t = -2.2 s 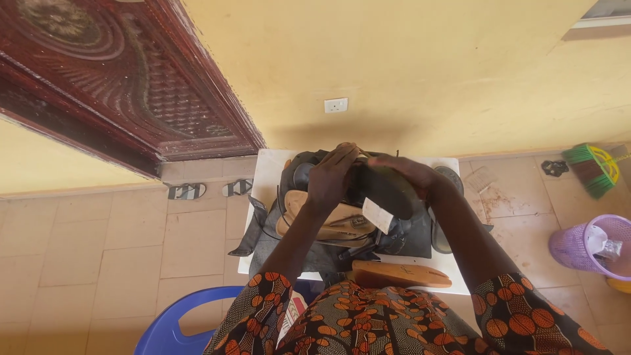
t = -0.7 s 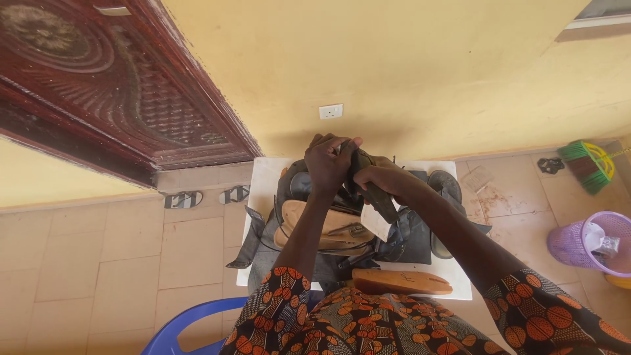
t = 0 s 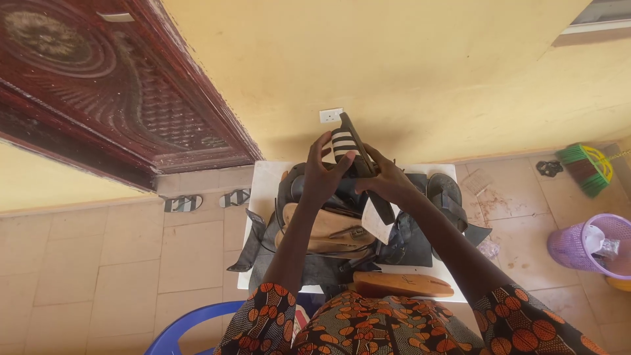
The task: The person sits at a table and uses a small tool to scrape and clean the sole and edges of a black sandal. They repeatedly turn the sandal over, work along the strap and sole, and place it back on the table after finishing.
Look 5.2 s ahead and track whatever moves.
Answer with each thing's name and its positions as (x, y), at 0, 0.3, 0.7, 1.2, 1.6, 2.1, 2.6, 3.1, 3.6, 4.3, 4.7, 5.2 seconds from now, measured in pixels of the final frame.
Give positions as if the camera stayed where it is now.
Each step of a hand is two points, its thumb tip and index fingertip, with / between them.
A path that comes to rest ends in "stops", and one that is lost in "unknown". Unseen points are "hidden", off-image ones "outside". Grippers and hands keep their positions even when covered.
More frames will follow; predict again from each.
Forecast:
black sandal with white-striped strap: (364, 164) (359, 173) (372, 196) (372, 204) (365, 197) (376, 192) (354, 195) (370, 189) (360, 197) (360, 164) (358, 193) (355, 188)
left hand: (350, 151)/(328, 130) (347, 157)/(333, 149) (374, 187)/(360, 177) (379, 168)/(364, 188) (361, 151)/(354, 176) (376, 160)/(359, 174) (354, 145)/(344, 165) (364, 171)/(343, 168) (356, 160)/(350, 171) (343, 170)/(326, 157) (340, 180)/(338, 162) (363, 174)/(339, 184)
right hand: (348, 194)/(360, 145) (350, 211)/(355, 156) (364, 157)/(371, 138) (361, 157)/(359, 144) (358, 139)/(356, 137) (348, 138)/(351, 132) (342, 123)/(340, 120) (334, 135)/(351, 133) (342, 137)/(344, 145) (368, 123)/(391, 137) (379, 169)/(359, 148) (368, 167)/(355, 156)

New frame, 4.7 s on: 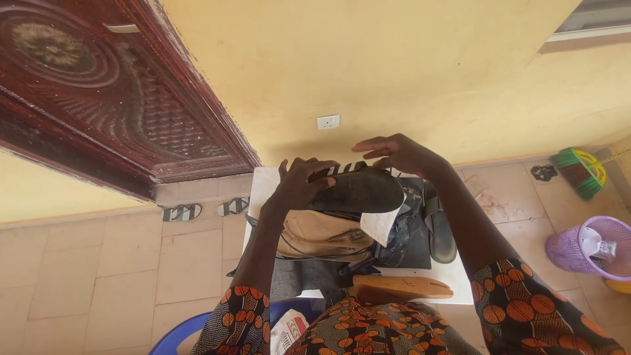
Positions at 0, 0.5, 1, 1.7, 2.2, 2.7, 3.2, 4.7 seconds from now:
left hand: (337, 179)/(335, 162) (359, 173)/(336, 185) (358, 183)/(361, 193) (368, 202)/(360, 193) (367, 195)/(340, 181) (375, 186)/(348, 171) (365, 177)/(337, 182) (360, 180)/(338, 177)
right hand: (375, 167)/(355, 148) (365, 167)/(351, 157) (356, 173)/(349, 170) (354, 170)/(361, 180) (352, 181)/(353, 174) (362, 162)/(364, 170) (354, 175)/(351, 173) (354, 179)/(352, 169)

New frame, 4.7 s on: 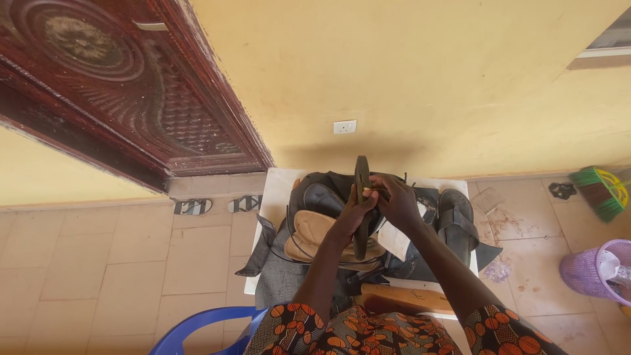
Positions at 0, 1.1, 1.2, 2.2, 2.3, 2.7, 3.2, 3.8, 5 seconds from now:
black sandal with white-striped strap: (362, 207) (357, 205) (357, 206) (355, 192) (354, 192) (354, 199) (357, 195) (351, 200) (363, 192)
left hand: (378, 191)/(354, 185) (369, 186)/(357, 176) (373, 191)/(356, 176) (369, 165)/(345, 160) (362, 165)/(345, 164) (367, 175)/(347, 167) (372, 169)/(350, 163) (356, 169)/(345, 172) (374, 168)/(353, 159)
right hand: (371, 188)/(370, 178) (363, 183)/(359, 182) (365, 194)/(368, 188) (365, 160)/(367, 163) (357, 169)/(359, 160) (360, 173)/(358, 172) (366, 167)/(370, 173) (361, 177)/(358, 171) (375, 157)/(372, 169)

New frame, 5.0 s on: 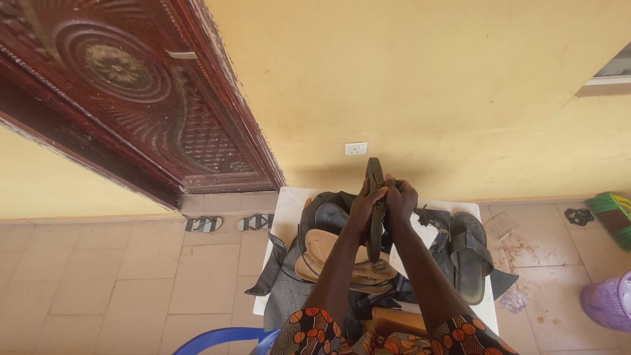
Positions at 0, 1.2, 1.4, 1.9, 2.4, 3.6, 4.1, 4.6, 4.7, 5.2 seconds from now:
black sandal with white-striped strap: (376, 210) (376, 213) (376, 211) (375, 207) (378, 219) (368, 217) (372, 231) (372, 233) (369, 237) (371, 230)
left hand: (387, 186)/(366, 177) (389, 186)/(369, 175) (380, 179)/(367, 175) (370, 172)/(362, 168) (384, 187)/(376, 177) (371, 190)/(373, 183) (372, 201)/(381, 198) (380, 215)/(377, 200) (380, 219)/(382, 207) (389, 233)/(369, 196)
right hand: (388, 176)/(385, 188) (385, 188)/(388, 191) (385, 181)/(390, 190) (384, 174)/(381, 183) (381, 187)/(382, 193) (374, 209)/(372, 193) (381, 204)/(379, 206) (378, 216)/(371, 206) (377, 212)/(366, 207) (376, 212)/(370, 202)

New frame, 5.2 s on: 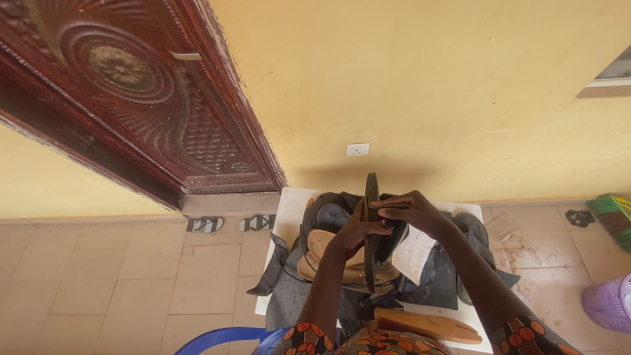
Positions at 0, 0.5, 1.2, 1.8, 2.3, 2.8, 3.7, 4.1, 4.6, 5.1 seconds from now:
black sandal with white-striped strap: (374, 233) (374, 225) (357, 210) (354, 208) (355, 213) (351, 206) (352, 223) (360, 225) (364, 225) (366, 218)
left hand: (391, 235)/(371, 198) (376, 197)/(368, 197) (363, 179)/(342, 192) (359, 182)/(330, 194) (356, 178)/(332, 196) (359, 185)/(327, 189) (337, 196)/(338, 193) (377, 202)/(343, 200) (362, 234)/(364, 213) (363, 223)/(365, 217)
right hand: (378, 215)/(373, 204) (374, 212)/(373, 207) (366, 196)/(377, 203) (365, 189)/(373, 202) (361, 198)/(368, 201) (367, 191)/(372, 203) (359, 224)/(360, 220) (366, 206)/(365, 216) (369, 215)/(374, 216) (370, 210)/(379, 214)

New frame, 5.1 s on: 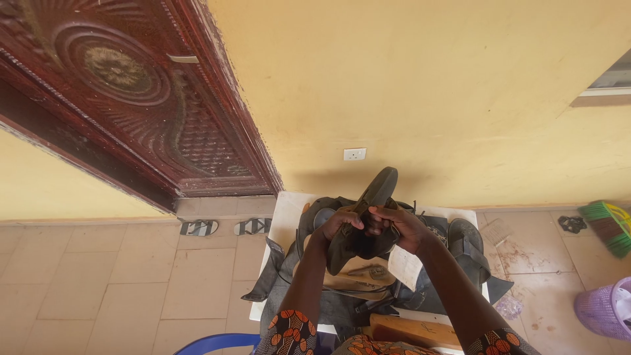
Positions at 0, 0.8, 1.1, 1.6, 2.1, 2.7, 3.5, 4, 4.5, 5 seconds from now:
black sandal with white-striped strap: (363, 222) (366, 220) (372, 223) (354, 227) (353, 229) (360, 228) (367, 224) (355, 225) (362, 223) (365, 239)
left hand: (360, 226)/(362, 220) (367, 223)/(362, 210) (376, 223)/(366, 223) (338, 208)/(339, 215) (332, 208)/(331, 217) (337, 208)/(340, 223) (385, 245)/(373, 235) (356, 209)/(353, 210) (348, 196)/(333, 204) (351, 190)/(335, 205)
right hand: (368, 214)/(376, 218) (373, 209)/(371, 209) (382, 192)/(384, 197) (412, 196)/(411, 183) (398, 215)/(397, 196) (370, 223)/(376, 212) (383, 225)/(391, 230) (373, 205)/(372, 209) (369, 198)/(372, 209) (371, 208)/(374, 218)

